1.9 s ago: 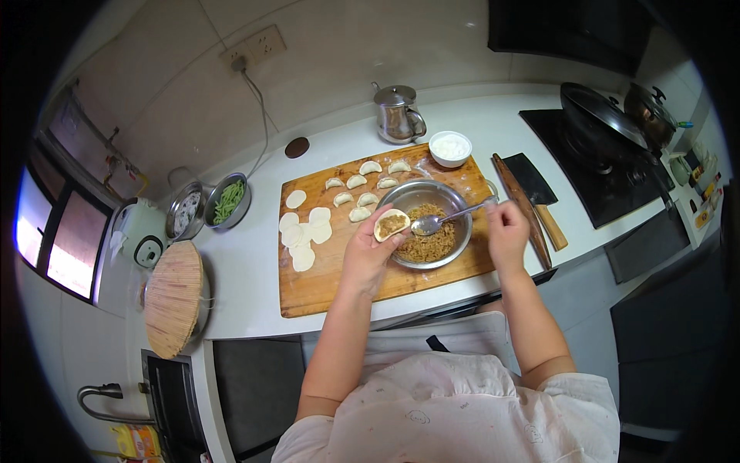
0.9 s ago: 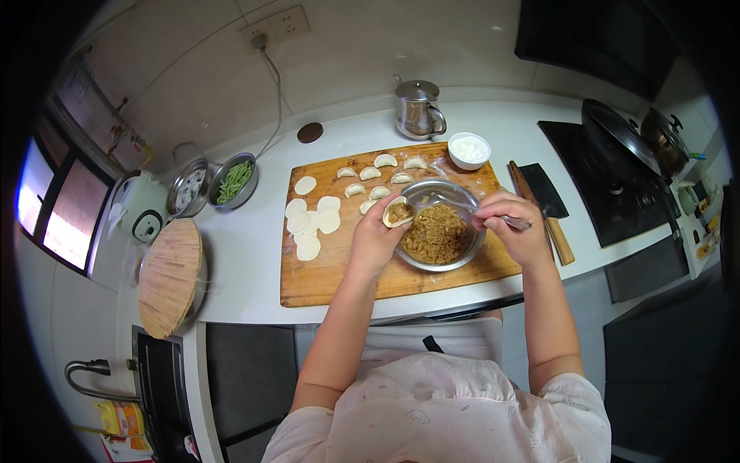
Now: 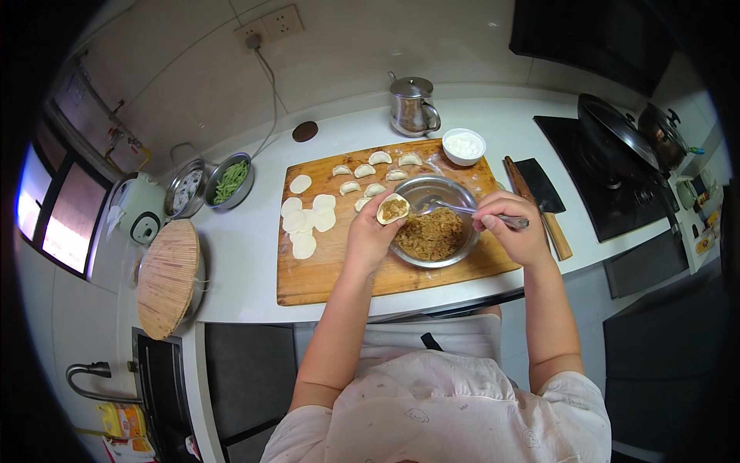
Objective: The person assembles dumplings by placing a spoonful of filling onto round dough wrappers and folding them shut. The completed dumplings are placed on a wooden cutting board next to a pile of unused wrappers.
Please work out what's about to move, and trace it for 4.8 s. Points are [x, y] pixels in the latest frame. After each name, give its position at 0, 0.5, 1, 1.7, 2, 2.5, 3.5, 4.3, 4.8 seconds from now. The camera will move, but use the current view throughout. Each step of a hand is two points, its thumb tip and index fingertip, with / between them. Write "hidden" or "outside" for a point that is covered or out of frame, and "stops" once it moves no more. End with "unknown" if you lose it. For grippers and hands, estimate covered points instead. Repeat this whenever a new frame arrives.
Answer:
metal spoon: [460, 210] [458, 210] [458, 217] [480, 221] stops
filled dumpling: [393, 208] [394, 208] [399, 208] [416, 215] [416, 222] [412, 222] [409, 227] [416, 235] [416, 236]
left hand: [404, 220]/[395, 190] [405, 219]/[396, 190] [402, 216]/[399, 193] [414, 222]/[416, 203] [413, 226]/[417, 210] [407, 225]/[411, 211] [412, 228]/[413, 214] [415, 234]/[419, 225] [417, 237]/[418, 222]
right hand: [481, 221]/[477, 218] [480, 219]/[476, 219] [482, 208]/[476, 200] [440, 234]/[443, 209] [426, 229]/[425, 212] [430, 229]/[430, 216] [426, 238]/[427, 223] [430, 240]/[431, 227] [431, 244]/[432, 229]

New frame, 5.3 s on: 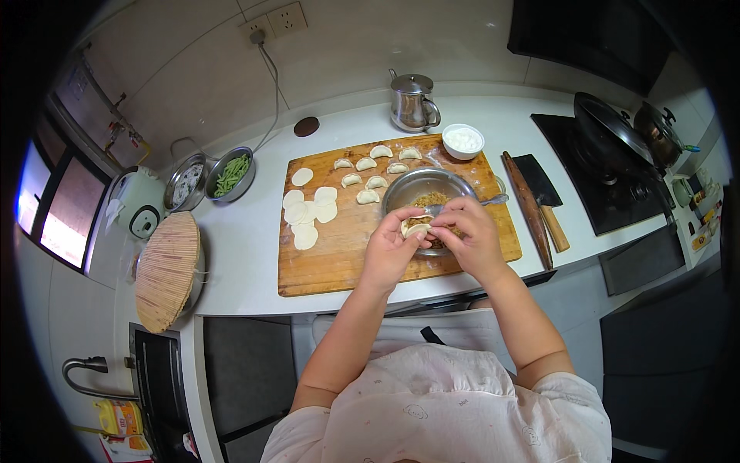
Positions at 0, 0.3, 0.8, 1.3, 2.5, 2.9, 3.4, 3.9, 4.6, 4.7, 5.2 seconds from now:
filled dumpling: [416, 227] [419, 228] [419, 228] [423, 229] [421, 234] [429, 238] [429, 237] [428, 238] [432, 235] [434, 236] [437, 241]
left hand: [423, 231]/[421, 211] [423, 231]/[423, 215] [424, 233]/[424, 213] [426, 238]/[424, 211] [426, 247]/[419, 205] [430, 245]/[424, 204] [435, 246]/[427, 207] [427, 245]/[431, 222] [433, 246]/[437, 224] stops

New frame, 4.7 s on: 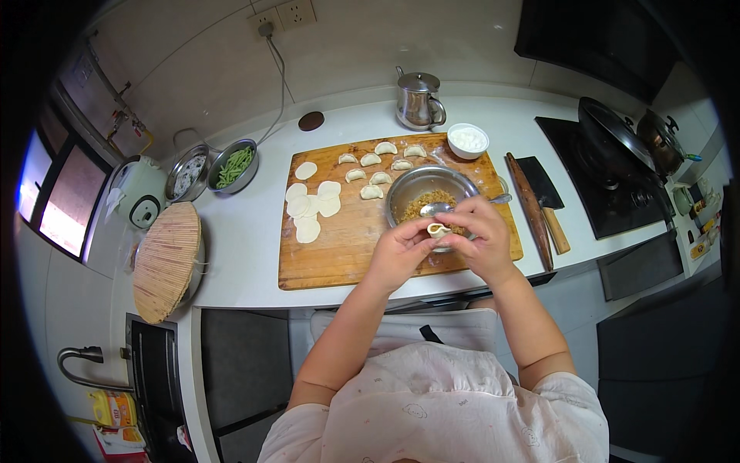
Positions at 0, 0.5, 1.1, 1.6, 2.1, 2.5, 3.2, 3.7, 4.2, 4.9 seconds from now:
filled dumpling: [438, 233] [441, 238] [439, 238] [438, 243] [431, 232] [424, 227] [422, 225] [415, 222] [411, 222] [384, 234]
left hand: [436, 241]/[441, 220] [439, 241]/[444, 221] [438, 235]/[444, 224] [439, 239]/[441, 218] [432, 232]/[434, 204] [426, 225]/[429, 209] [425, 227]/[426, 211] [418, 223]/[419, 206] [408, 219]/[414, 207] [356, 214]/[376, 198]
right hand: [442, 234]/[444, 219] [443, 228]/[444, 218] [442, 222]/[443, 217] [439, 226]/[436, 218] [439, 219]/[443, 222] [436, 223]/[439, 226] [436, 225]/[442, 228] [429, 226]/[436, 228] [425, 230]/[433, 228] [393, 237]/[384, 222]

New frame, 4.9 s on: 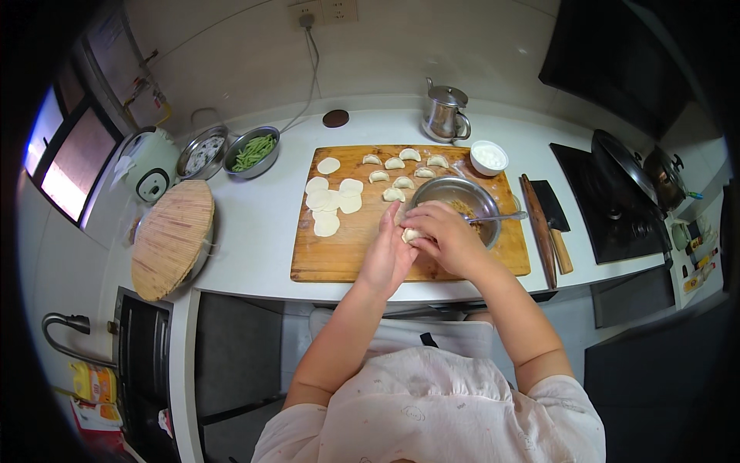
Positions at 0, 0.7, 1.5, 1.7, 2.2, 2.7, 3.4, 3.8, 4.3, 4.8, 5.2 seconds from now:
metal spoon: [486, 219] [486, 219] [486, 219] [486, 219] [486, 219] [486, 219] [486, 219] [475, 212] [475, 197] [452, 220] [449, 229]
filled dumpling: [413, 235] [453, 165] [450, 173] stops
round dough wrapper: [328, 166] [328, 166] [328, 166] [328, 166] [332, 168] [308, 195] [378, 221] [388, 222] [383, 221] [391, 222] [394, 222]
left hand: [383, 213]/[401, 200] [314, 217]/[335, 204] [299, 227]/[319, 211] [295, 229]/[313, 213] [275, 232]/[292, 217] [288, 221]/[317, 201] [367, 211]/[371, 201] [373, 208]/[378, 202] [366, 206]/[378, 199] [366, 208]/[385, 202] [372, 210]/[385, 201]
right hand: [417, 240]/[410, 224] [456, 171]/[457, 164] [373, 174]/[374, 172] [352, 169]/[354, 167] [341, 163]/[348, 162] [320, 192]/[321, 187] [523, 213]/[529, 206] [488, 199]/[483, 195] [481, 199]/[478, 198] [457, 229]/[453, 224] [459, 239]/[454, 234]

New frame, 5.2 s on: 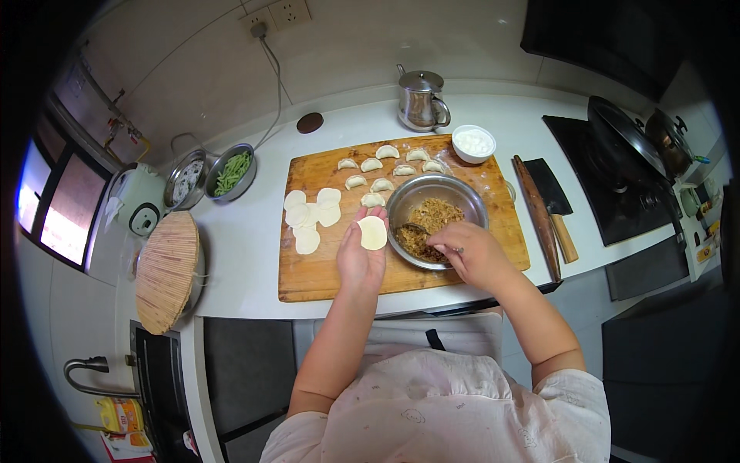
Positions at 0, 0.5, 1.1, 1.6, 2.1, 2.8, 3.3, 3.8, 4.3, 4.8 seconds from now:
metal spoon: [429, 237] [430, 228] [434, 246] [444, 220] [473, 206] [454, 232] [440, 241] [460, 234] [481, 224] [463, 237]
round dough wrapper: [372, 233] [372, 232] [374, 231] [373, 231] [389, 219] [418, 210] [414, 210] [406, 210] [406, 210] [413, 216]
left hand: [350, 221]/[365, 207] [350, 222]/[365, 208] [352, 224]/[366, 209] [364, 227]/[366, 209] [377, 211]/[390, 202] [387, 194]/[414, 185] [381, 194]/[412, 188] [372, 197]/[410, 189] [369, 198]/[407, 189] [377, 198]/[416, 194]
right hand: [442, 245]/[437, 240] [446, 236]/[440, 231] [442, 259]/[442, 255] [463, 212]/[453, 217] [504, 199]/[491, 201] [461, 245]/[459, 235] [455, 275]/[441, 260] [472, 263]/[458, 250] [490, 245]/[483, 235] [492, 250]/[483, 244]

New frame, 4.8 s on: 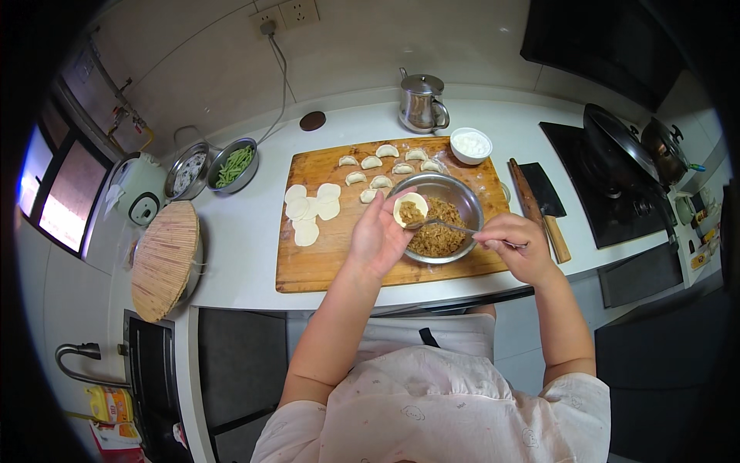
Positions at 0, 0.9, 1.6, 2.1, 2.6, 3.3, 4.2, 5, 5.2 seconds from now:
metal spoon: [458, 228] [454, 206] [443, 217] [437, 217] [440, 208] [450, 203] [444, 212] [425, 225] [420, 233]
round dough wrapper: [410, 210] [407, 212] [374, 209] [371, 209] [367, 209] [367, 210] [372, 212] [398, 206] [395, 204]
left hand: [377, 193]/[414, 190] [377, 193]/[412, 190] [342, 201]/[371, 191] [340, 202]/[369, 191] [336, 202]/[364, 191] [336, 204]/[362, 191] [341, 204]/[369, 194] [367, 194]/[396, 186] [357, 191]/[391, 185]
right hand: [486, 243]/[478, 237] [485, 194]/[475, 196] [454, 210]/[451, 214] [448, 208]/[444, 215] [459, 193]/[451, 198] [473, 188]/[464, 194] [461, 199]/[452, 204] [447, 259]/[430, 240] [440, 267]/[423, 252]

